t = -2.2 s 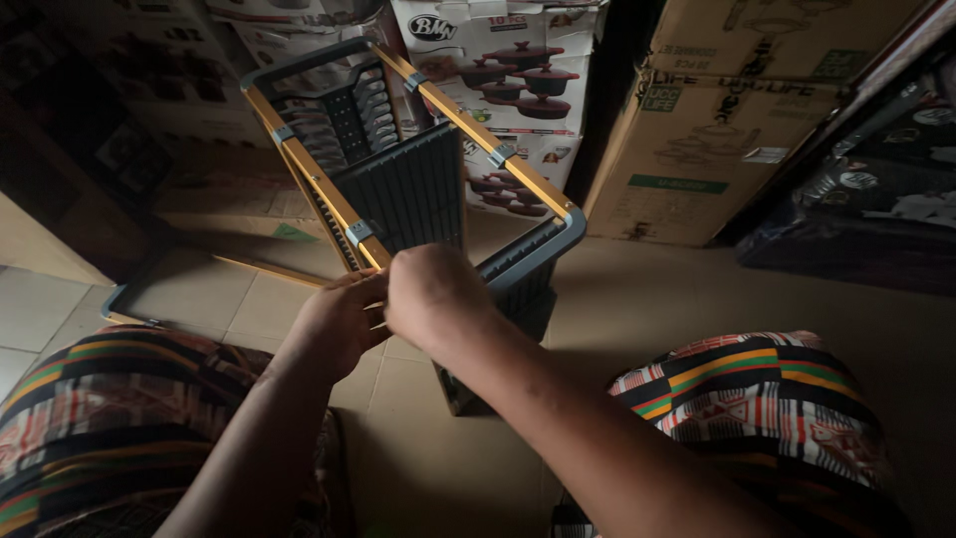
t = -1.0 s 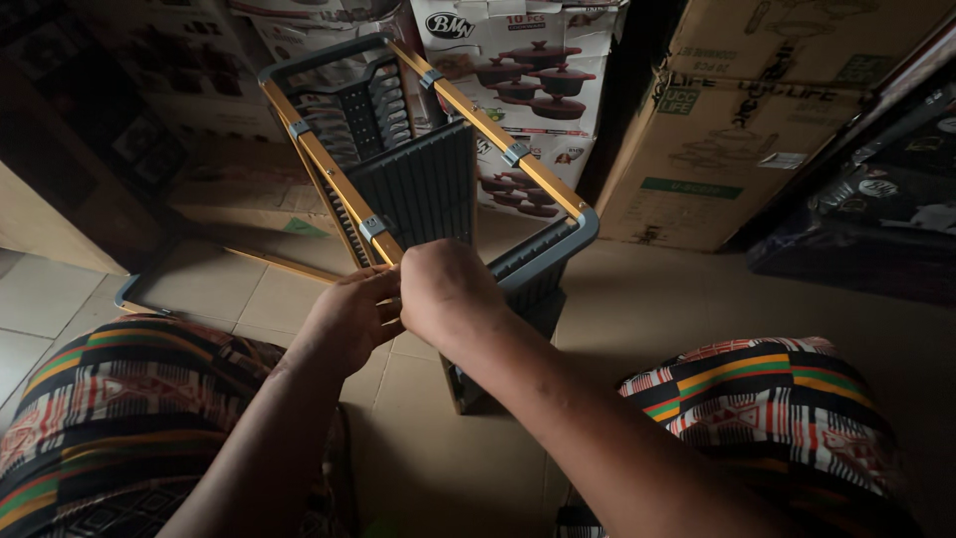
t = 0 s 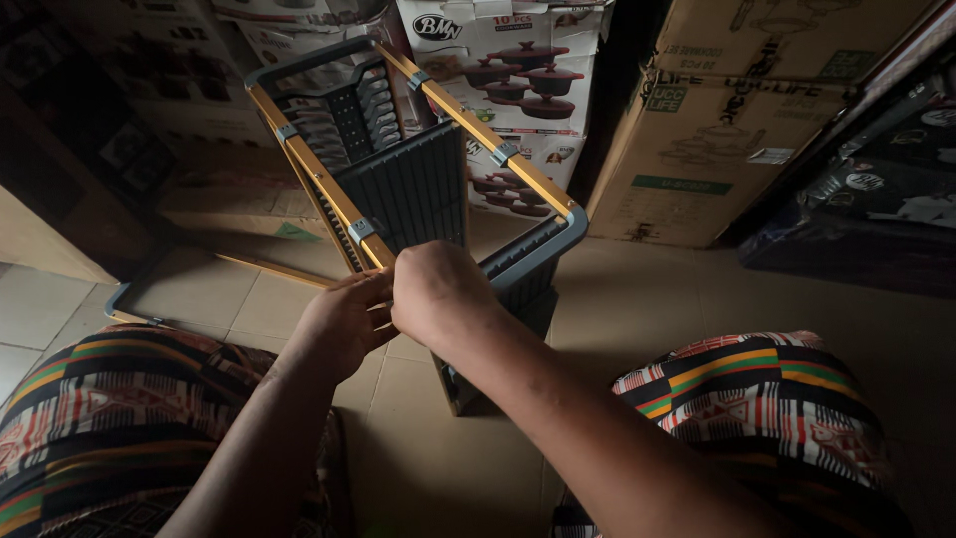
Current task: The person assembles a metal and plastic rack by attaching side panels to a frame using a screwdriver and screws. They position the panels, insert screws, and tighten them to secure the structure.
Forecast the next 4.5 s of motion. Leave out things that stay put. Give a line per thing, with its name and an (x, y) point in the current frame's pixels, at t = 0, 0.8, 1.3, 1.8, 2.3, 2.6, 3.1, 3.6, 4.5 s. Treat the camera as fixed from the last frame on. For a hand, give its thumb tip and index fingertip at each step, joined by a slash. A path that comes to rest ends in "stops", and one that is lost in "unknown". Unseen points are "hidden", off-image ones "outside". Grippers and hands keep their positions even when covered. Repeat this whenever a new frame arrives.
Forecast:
gold and gray dish rack frame: (397, 179) (393, 178) (410, 176) (406, 180) (419, 184) (420, 182) (429, 183) (433, 193) (435, 184)
yellow and black screwdriver: hidden hidden (563, 337) (601, 321) (638, 326) (632, 293) hidden hidden hidden
left hand: (381, 271)/(400, 276) (379, 241)/(390, 269) (437, 209)/(422, 244) (528, 253)/(514, 239) (498, 290)/(524, 255) (557, 245)/(542, 240) (548, 215)/(543, 216) (568, 232)/(566, 210) (552, 222)/(563, 207)
right hand: (411, 299)/(415, 290) (385, 266)/(405, 260) (503, 254)/(495, 249) (570, 221)/(575, 203) (578, 214)/(579, 215) (580, 210)/(576, 209) (585, 214)/(588, 206) stops

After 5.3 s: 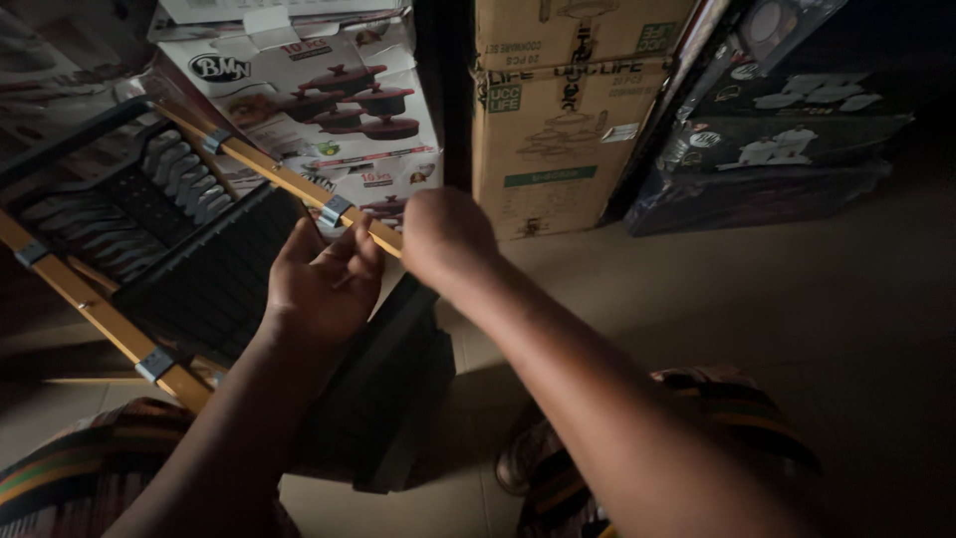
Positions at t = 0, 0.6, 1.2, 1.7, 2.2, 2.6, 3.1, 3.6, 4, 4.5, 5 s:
left hand: (301, 221)/(361, 221) (253, 231)/(362, 206) (256, 231)/(366, 209) stops

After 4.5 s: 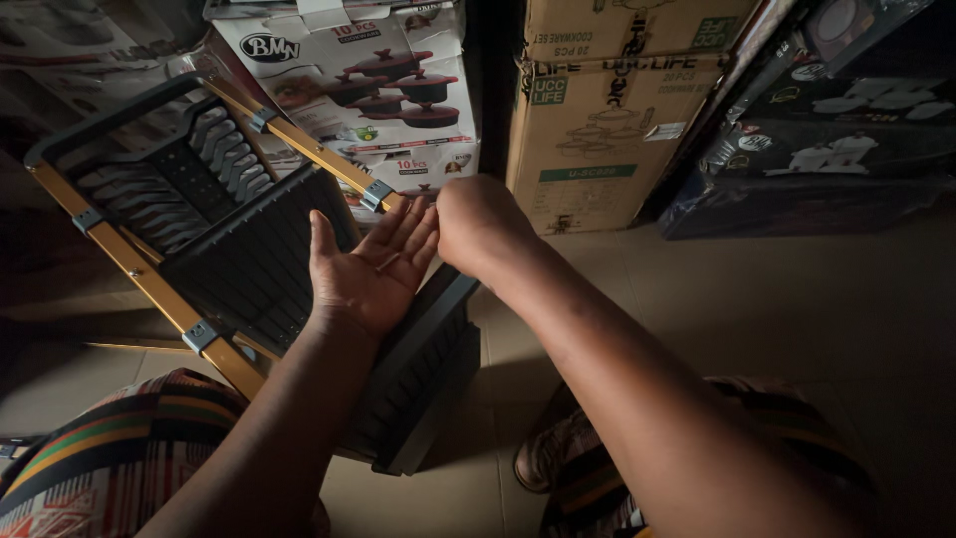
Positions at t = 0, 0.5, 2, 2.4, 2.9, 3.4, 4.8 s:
left hand: (306, 210)/(411, 199) (307, 209)/(411, 198) (308, 210)/(411, 199) (306, 208)/(410, 199) (308, 209)/(411, 199) (305, 211)/(406, 204) (179, 182)/(161, 212)
right hand: (454, 227)/(453, 222) (451, 228)/(454, 221) (457, 224)/(461, 217) (452, 230)/(463, 221) (453, 227)/(460, 220) (425, 226)/(426, 218) (363, 211)/(355, 203)

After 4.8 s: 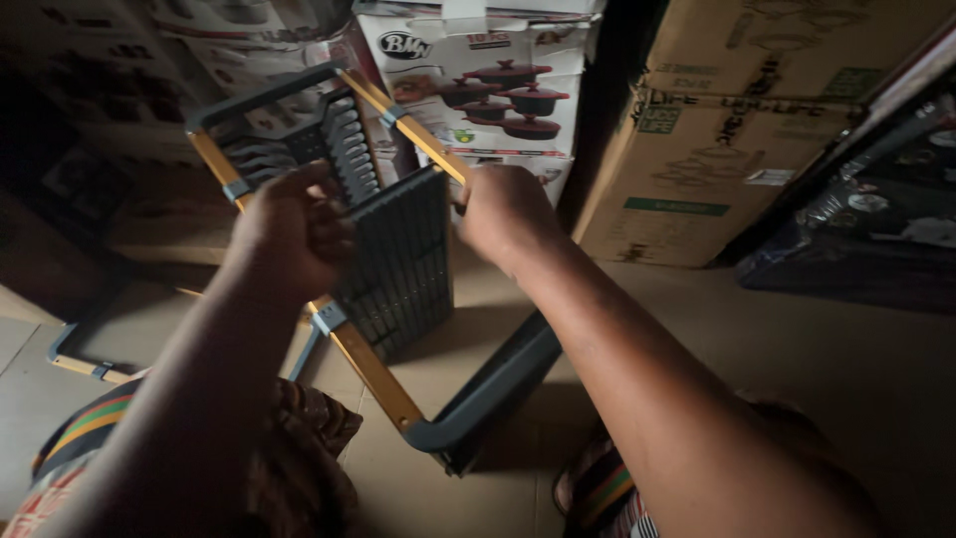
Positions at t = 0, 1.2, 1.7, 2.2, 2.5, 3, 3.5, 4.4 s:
gold and gray dish rack frame: (381, 239) (388, 236) (373, 235) (371, 246) (372, 251) (379, 246) (399, 248) (410, 261)
gray ribbed plastic tray panel: (500, 392) (500, 392) (500, 392) (500, 392) (500, 392) (500, 392) (500, 392) (513, 478)
yellow and black screwdriver: hidden hidden hidden hidden (472, 336) (471, 346) (497, 311) (554, 345)
left hand: (324, 167)/(306, 193) (276, 234)/(298, 260) (273, 233)/(287, 270) (320, 371)/(319, 361) (429, 428)/(454, 400) (404, 380)/(413, 350) (363, 385)/(367, 359) (457, 432)/(465, 433)
right hand: (475, 218)/(467, 209) (295, 254)/(310, 250) (379, 328)/(394, 316) (381, 388)/(429, 350) (382, 382)/(417, 365) (367, 362)/(407, 359) (428, 314)/(455, 307) (538, 354)/(535, 350)

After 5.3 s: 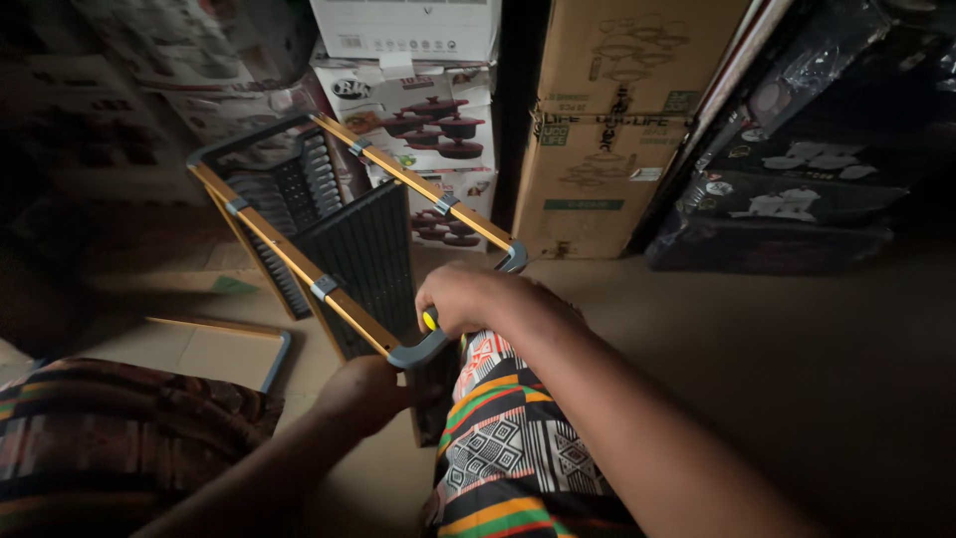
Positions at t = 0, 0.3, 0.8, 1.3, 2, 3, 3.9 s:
gold and gray dish rack frame: (351, 244) (338, 241) (336, 233) (331, 234) (319, 236) (316, 235) (309, 231)
gray ribbed plastic tray panel: (435, 389) (431, 399) (404, 392) (344, 408) (336, 425) (182, 383) (94, 366)
yellow and black screwdriver: (432, 320) (420, 325) (428, 306) (423, 300) (428, 288) (418, 291) (322, 295)
left hand: (429, 396)/(397, 388) (424, 380)/(409, 372) (387, 415)/(372, 409) (318, 436)/(301, 428) (314, 462)/(297, 458) (182, 454)/(183, 449) (72, 427)/(67, 432)
right hand: (463, 329)/(427, 327) (435, 325)/(412, 323) (443, 308)/(421, 304) (439, 301)/(419, 298) (440, 297)/(419, 283) (430, 300)/(411, 287) (332, 299)/(304, 259)

